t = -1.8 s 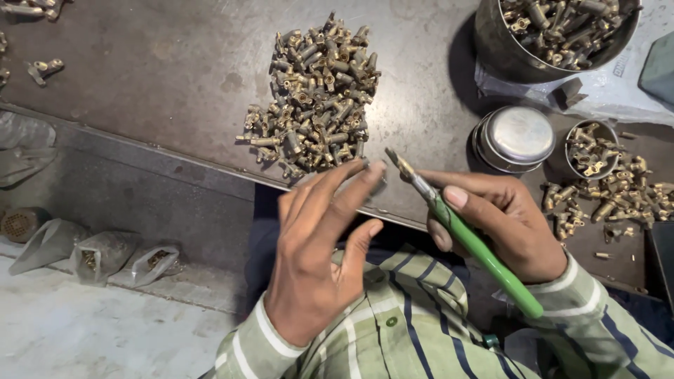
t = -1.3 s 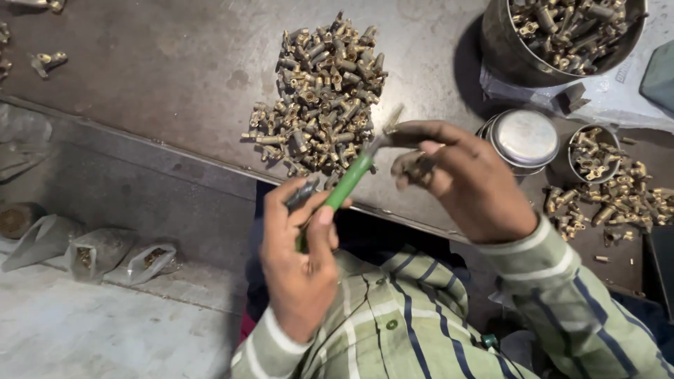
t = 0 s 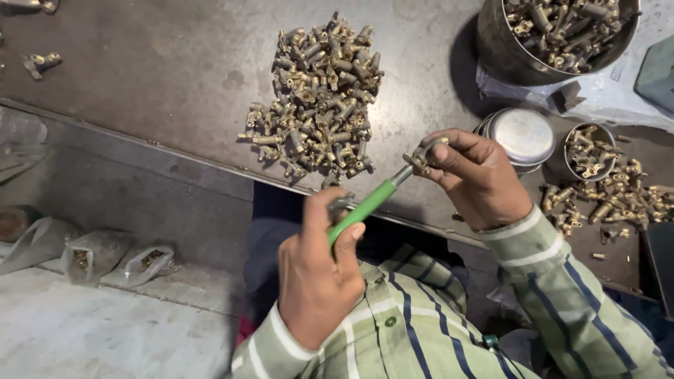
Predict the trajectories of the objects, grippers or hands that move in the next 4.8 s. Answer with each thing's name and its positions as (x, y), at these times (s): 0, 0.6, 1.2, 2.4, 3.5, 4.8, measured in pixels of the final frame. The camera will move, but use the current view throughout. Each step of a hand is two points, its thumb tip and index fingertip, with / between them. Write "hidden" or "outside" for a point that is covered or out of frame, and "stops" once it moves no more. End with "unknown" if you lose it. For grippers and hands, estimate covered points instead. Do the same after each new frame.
green-handled screwdriver: (361, 212) (369, 215) (380, 218) (349, 221) (295, 217) (351, 225)
brass valve fitting: (424, 156) (441, 145) (449, 152) (422, 174) hidden hidden
brass valve fitting: hidden hidden hidden hidden (367, 167) (403, 188)
left hand: (353, 224)/(341, 192) (367, 219)/(350, 186) (358, 223)/(355, 193) (341, 225)/(327, 195) (284, 228)/(265, 204) (340, 238)/(343, 201)
right hand: (441, 150)/(428, 142) (467, 129)/(449, 122) (454, 155)/(439, 144) (429, 173)/(417, 167) (370, 168)/(378, 155) (414, 205)/(395, 178)

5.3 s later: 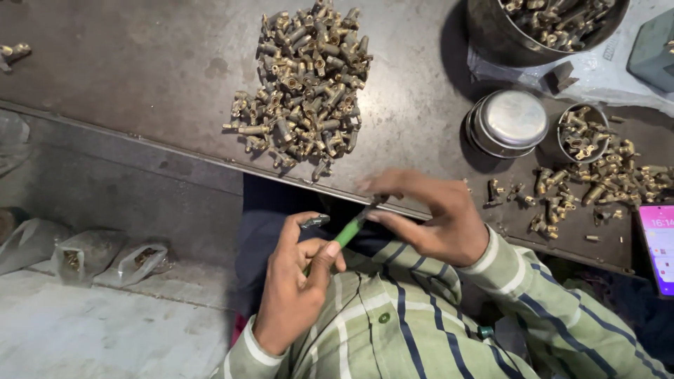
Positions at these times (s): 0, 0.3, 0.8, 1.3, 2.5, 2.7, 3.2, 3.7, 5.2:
green-handled screwdriver: (341, 239) (348, 228) (303, 230) (358, 219) (484, 244) (482, 242) (378, 185) (372, 183) (362, 200)
brass valve fitting: (377, 200) (392, 177) (330, 196) (459, 141) hidden hidden (436, 165) (428, 146) (418, 148)
left hand: (335, 245)/(323, 218) (343, 234)/(328, 205) (300, 234)/(284, 210) (349, 220)/(333, 182) (335, 202)/(392, 155) (342, 207)/(394, 151) (377, 206)/(343, 159) (343, 215)/(360, 176) (350, 208)/(337, 174)
right hand: (375, 217)/(371, 189) (402, 182)/(391, 166) (415, 159)/(411, 162) (468, 121)/(448, 115) (455, 194)/(420, 180) (456, 190)/(418, 180) (397, 152)/(386, 145) (451, 129)/(431, 121) (433, 148)/(421, 137)

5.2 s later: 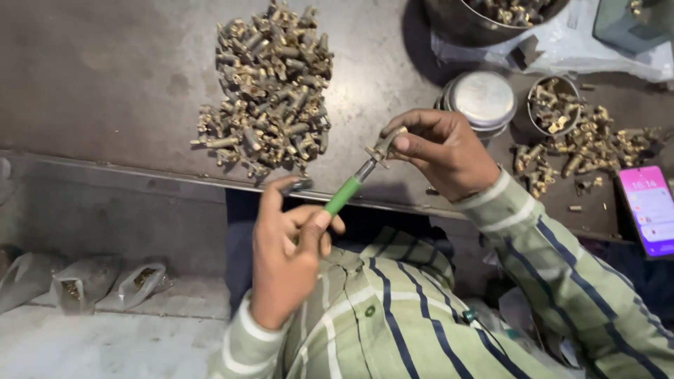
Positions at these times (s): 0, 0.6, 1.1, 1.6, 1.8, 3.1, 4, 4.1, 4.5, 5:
green-handled screwdriver: (336, 203) (339, 190) (340, 206) (331, 208) (323, 201) (348, 222) (317, 191) (313, 193) (293, 200) (288, 201)
brass valve fitting: (386, 144) (381, 139) (405, 146) (434, 97) (406, 124) (438, 89) hidden hidden hidden hidden
left hand: (324, 213)/(307, 181) (334, 192)/(323, 166) (335, 211)/(317, 167) (333, 209)/(306, 174) (325, 209)/(304, 175) (341, 205)/(350, 170) (320, 192)/(285, 154) (316, 199)/(283, 162) (296, 208)/(259, 171) (292, 211)/(253, 174)
right hand: (400, 143)/(388, 132) (400, 133)/(386, 127) (437, 141)/(402, 140) (460, 93)/(441, 83) (424, 125)/(411, 110) (471, 85)/(449, 80) outside outside (338, 66)/(336, 54) (333, 78)/(325, 62)

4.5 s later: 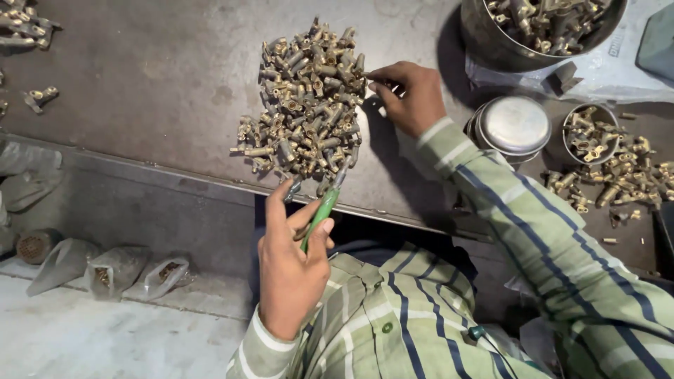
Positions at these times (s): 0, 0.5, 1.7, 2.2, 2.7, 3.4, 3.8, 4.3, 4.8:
green-handled screwdriver: (323, 211) (319, 211) (321, 202) (324, 224) (301, 246) (363, 234) (471, 236) (481, 266) (485, 266)
brass valve fitting: hidden (355, 84) (369, 123) (380, 170) (331, 204) (405, 220) (430, 218) (466, 216) (471, 216)
left hand: (326, 219)/(294, 181) (321, 221)/(288, 183) (324, 207)/(289, 166) (346, 223)/(354, 173) (302, 255)/(274, 235) (355, 222)/(351, 184) (370, 240)/(349, 181) (336, 227)/(386, 182) (344, 216)/(381, 178)
right hand: (373, 83)/(372, 73) (367, 95)/(361, 79) (375, 132)/(377, 112) (393, 185)/(379, 168) (379, 205)/(374, 179) (405, 180)/(382, 175) (435, 195)/(416, 173) (432, 227)/(411, 202) (438, 224)/(414, 203)

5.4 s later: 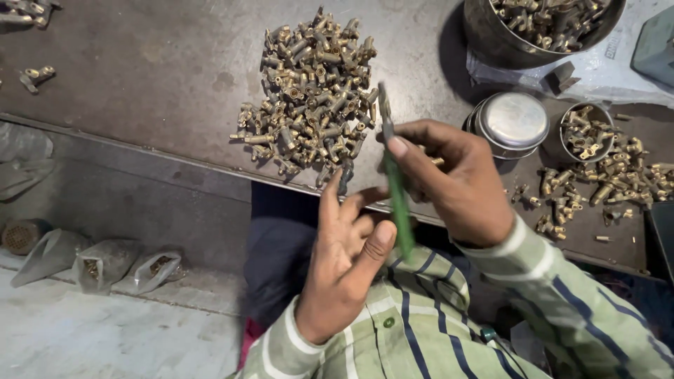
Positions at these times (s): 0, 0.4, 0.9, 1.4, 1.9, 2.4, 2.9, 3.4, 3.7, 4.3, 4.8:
green-handled screwdriver: (398, 193) (341, 193) (344, 192) (357, 184) (352, 186) (359, 196) (362, 198) (354, 183) (351, 198) stops
brass valve fitting: (432, 160) (431, 127) (411, 143) (415, 149) (410, 151) (419, 143) (415, 138) (400, 137) (409, 148) (407, 144) (413, 143)
left hand: (388, 227)/(347, 160) (321, 208)/(303, 183) (321, 207)/(304, 178) (314, 207)/(333, 183) (320, 208)/(328, 184) (335, 208)/(326, 176) (342, 213)/(338, 190) (330, 213)/(341, 187) (335, 213)/(322, 184) (349, 212)/(331, 181) (347, 207)/(335, 182)
right hand: (398, 151)/(382, 144) (457, 111)/(433, 108) (442, 134)/(419, 118) (440, 118)/(419, 141) (425, 138)/(413, 134) (428, 143)/(413, 107) (432, 135)/(419, 134) (420, 133)/(403, 138) (417, 142)/(402, 119) (427, 136)/(410, 133) (429, 136)/(416, 133)

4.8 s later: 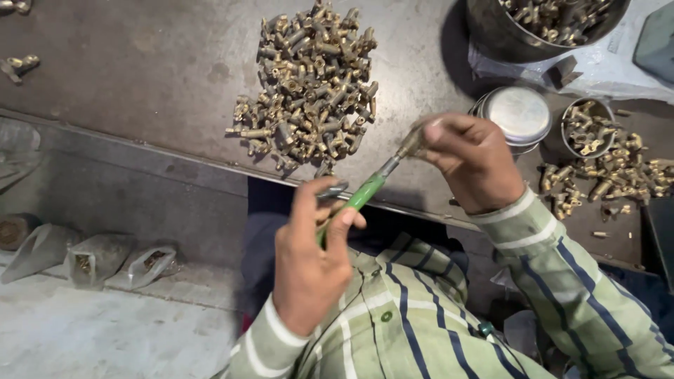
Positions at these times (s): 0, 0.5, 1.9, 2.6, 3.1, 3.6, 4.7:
green-handled screwdriver: (357, 200) (359, 193) (303, 185) (312, 184) (310, 186) (311, 189) (335, 213)
brass valve fitting: hidden hidden hidden (354, 123) (364, 125) (381, 124) (370, 178)
left hand: (348, 207)/(336, 181) (349, 212)/(342, 189) (292, 195)/(270, 168) (301, 196)/(281, 168) (299, 197)/(280, 172) (301, 200)/(282, 175) (334, 227)/(325, 192)
right hand: (431, 133)/(417, 129) (421, 147)/(407, 139) (384, 104)/(382, 93) (353, 131)/(363, 126) (392, 103)/(395, 104) (378, 135)/(383, 118) (383, 186)/(357, 164)

